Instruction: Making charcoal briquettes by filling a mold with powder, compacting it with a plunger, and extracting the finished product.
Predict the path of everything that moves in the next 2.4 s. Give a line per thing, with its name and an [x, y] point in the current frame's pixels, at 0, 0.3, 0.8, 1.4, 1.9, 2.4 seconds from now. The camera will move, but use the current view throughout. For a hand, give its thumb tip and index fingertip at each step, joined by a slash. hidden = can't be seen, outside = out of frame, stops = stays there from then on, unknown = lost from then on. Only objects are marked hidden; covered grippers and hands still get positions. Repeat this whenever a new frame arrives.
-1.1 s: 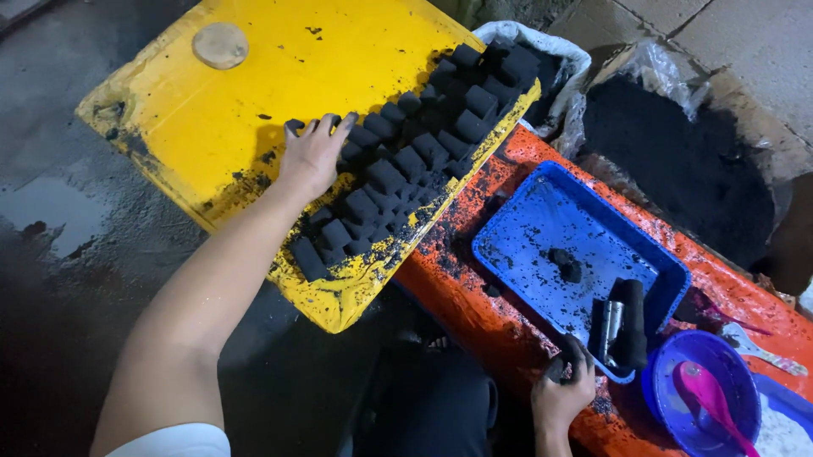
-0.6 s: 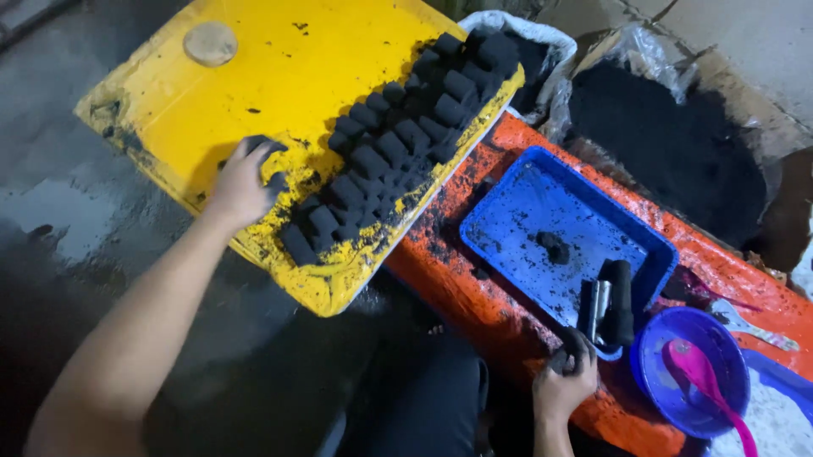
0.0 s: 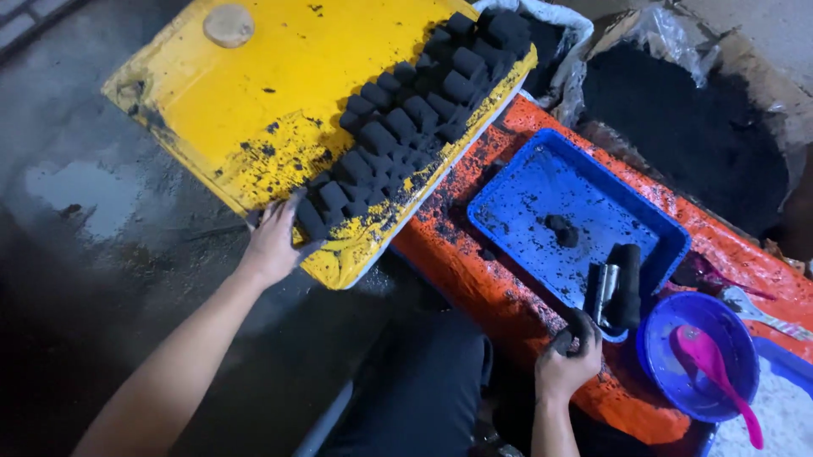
left hand: [327, 242]/[301, 190] [329, 245]/[309, 193] [330, 248]/[294, 192] [374, 244]/[367, 210] [504, 278]/[532, 268] [515, 276]/[533, 277]
right hand: [572, 335]/[577, 310] [573, 334]/[581, 309] [574, 335]/[579, 309] [583, 330]/[592, 310] [596, 309]/[619, 277] [594, 327]/[620, 294]

